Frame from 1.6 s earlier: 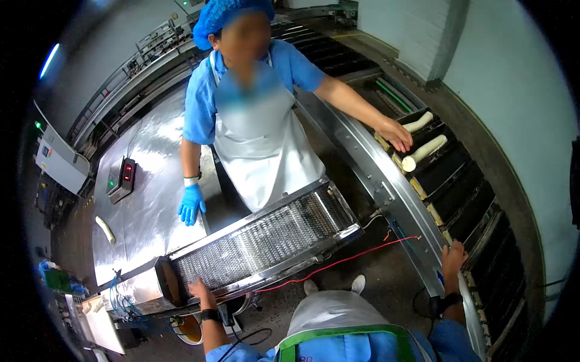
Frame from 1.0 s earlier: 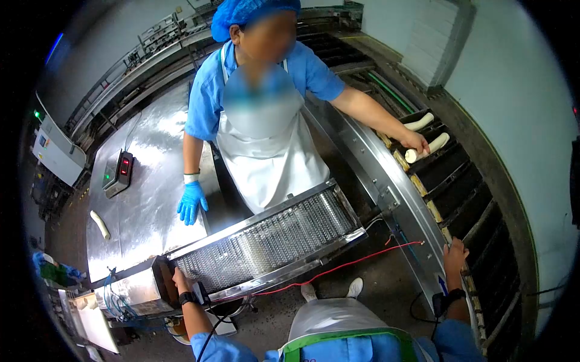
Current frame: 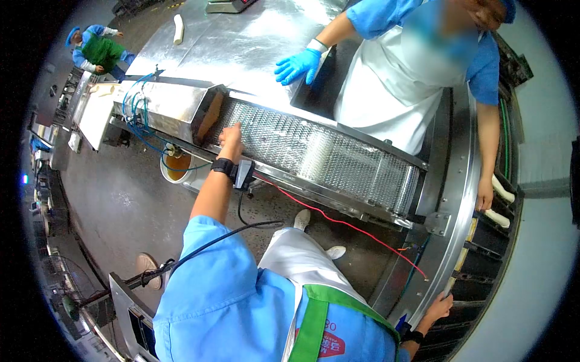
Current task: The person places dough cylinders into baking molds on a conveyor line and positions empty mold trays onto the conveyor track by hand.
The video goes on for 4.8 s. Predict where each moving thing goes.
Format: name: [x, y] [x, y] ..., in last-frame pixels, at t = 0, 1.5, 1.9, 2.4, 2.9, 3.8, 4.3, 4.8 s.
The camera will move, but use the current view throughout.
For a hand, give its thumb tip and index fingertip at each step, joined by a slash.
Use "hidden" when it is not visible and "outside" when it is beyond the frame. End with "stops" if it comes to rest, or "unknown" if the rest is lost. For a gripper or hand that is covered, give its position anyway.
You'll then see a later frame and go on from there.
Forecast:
long pale dough cylinder: hidden [298, 122] [508, 265] [490, 266] [489, 258] [487, 237] stops
left hand: [241, 123]/[229, 130] [475, 216]/[476, 212] [501, 273]/[503, 265] [474, 265]/[479, 265] [471, 260]/[474, 258] [405, 227]/[411, 219] [286, 180]/[290, 174] [301, 161]/[302, 152]
right hand: [443, 293]/[451, 294] [442, 300]/[448, 299] [445, 302]/[448, 301] [449, 302]/[453, 298] [451, 294]/[454, 291] [452, 273]/[460, 271] stops

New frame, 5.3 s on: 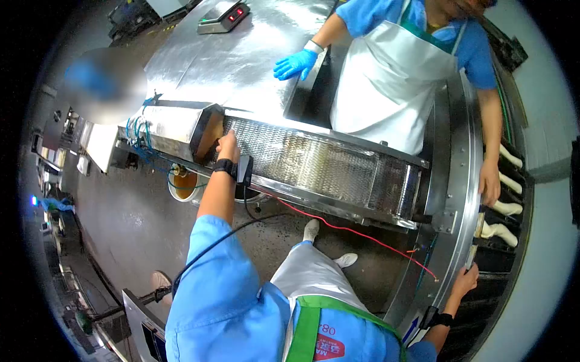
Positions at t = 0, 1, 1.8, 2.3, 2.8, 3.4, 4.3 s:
long pale dough cylinder: hidden [286, 186] [505, 245] [509, 212] [509, 212] [509, 212] hidden
left hand: [233, 128]/[230, 138] [466, 225]/[477, 223] [485, 237]/[489, 234] [457, 235]/[465, 228] [277, 225]/[280, 213] [293, 199]/[300, 177] [226, 210]/[230, 212]
right hand: [466, 268]/[475, 264] [469, 262]/[475, 256] [472, 247]/[477, 241] [480, 273]/[497, 259] [499, 312]/[512, 316] [453, 287]/[476, 276] [351, 220]/[348, 186]

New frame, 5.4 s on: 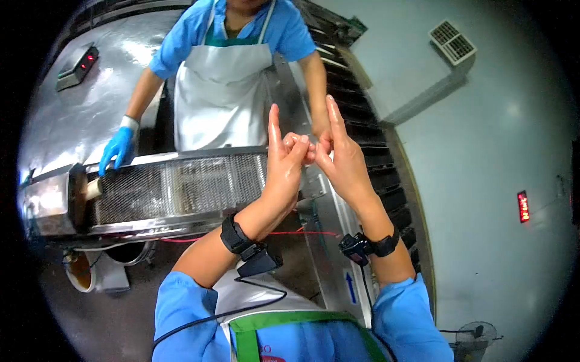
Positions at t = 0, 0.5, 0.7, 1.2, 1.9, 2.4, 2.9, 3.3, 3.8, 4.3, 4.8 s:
left hand: [306, 140]/[276, 113] [316, 143]/[286, 118] [316, 145]/[286, 120] [317, 152]/[284, 123] [270, 192]/[263, 164] [239, 202]/[227, 174] [244, 199]/[230, 172] [170, 207]/[154, 193] [202, 213]/[202, 202] [225, 214]/[226, 207] [262, 171]/[249, 158]
right hand: [320, 145]/[333, 99] [350, 150]/[369, 99] [352, 153]/[373, 103] [350, 159]/[373, 107] [484, 269]/[503, 269] [384, 215]/[411, 193] [346, 200]/[367, 168] [330, 179]/[346, 151] [298, 218]/[299, 192] [329, 210]/[337, 187] [314, 179]/[320, 151]

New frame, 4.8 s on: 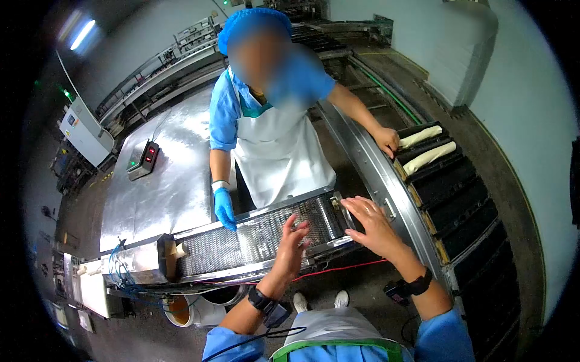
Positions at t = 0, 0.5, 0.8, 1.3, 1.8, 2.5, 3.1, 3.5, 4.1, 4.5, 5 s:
long pale dough cylinder: hidden hidden hidden hidden hidden [183, 245] [195, 248] [201, 250] [411, 132] [455, 165] [427, 143]
left hand: [300, 231]/[293, 218] [281, 249]/[271, 231] [213, 267]/[204, 261] [202, 252]/[198, 242] [256, 249]/[257, 236] [261, 247]/[259, 236] [186, 242]/[176, 246] [184, 249]/[191, 248] [371, 145]/[368, 126] [421, 183]/[430, 178] [407, 165]/[406, 163]
right hand: [354, 229]/[350, 198] [372, 235]/[371, 205] [389, 231]/[397, 201] [378, 220]/[390, 187] [396, 251]/[406, 229] [400, 248]/[409, 226] [385, 260]/[395, 235] [399, 265]/[411, 242] [453, 244]/[461, 224] [468, 239]/[475, 220] [458, 227]/[461, 211]

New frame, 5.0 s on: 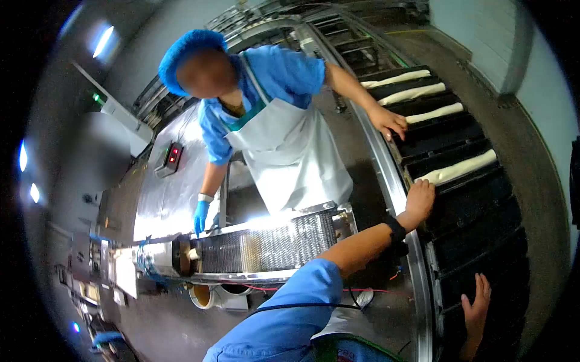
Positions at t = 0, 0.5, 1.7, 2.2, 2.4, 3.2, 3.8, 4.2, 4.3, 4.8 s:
long pale dough cylinder: hidden hidden hidden hidden [184, 259] [204, 252] [200, 265] [257, 311] outside outside
left hand: [429, 194]/[429, 189] [419, 173]/[418, 171] [420, 205]/[424, 197] [394, 233]/[397, 213] [347, 247]/[350, 229] [202, 249]/[204, 261] [196, 262]/[192, 254] [244, 286]/[247, 260] [323, 322]/[353, 298] [456, 353]/[473, 345]
right hand: [466, 297]/[478, 275] [466, 295]/[478, 275] [463, 301]/[477, 279] [451, 297]/[463, 275] [439, 297]/[450, 273] [342, 296]/[349, 271] [356, 319]/[368, 299] [405, 355]/[425, 341] outside/[439, 357] outside

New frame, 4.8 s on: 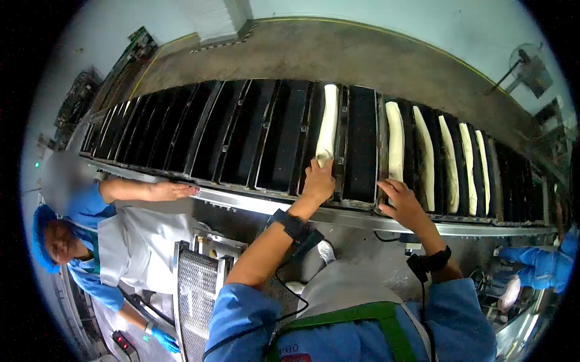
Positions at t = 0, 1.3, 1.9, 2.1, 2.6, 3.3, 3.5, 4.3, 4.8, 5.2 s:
long pale dough cylinder: [327, 127] [262, 134] stops
long pale dough cylinder: hidden hidden hidden hidden outside outside outside [301, 127] [286, 140] [286, 140]
left hand: [331, 178]/[331, 157] outside/[194, 358] outside/[190, 357] outside outside outside outside [282, 182]/[279, 166] [164, 220]/[105, 199] unknown
right hand: [381, 208]/[380, 183] [331, 191]/[340, 185] [338, 195]/[348, 192] [338, 196]/[350, 185] [351, 189]/[365, 182] [301, 216]/[307, 202] [296, 219]/[303, 205] [296, 217]/[296, 204] [289, 213]/[289, 200] [297, 210]/[294, 196]

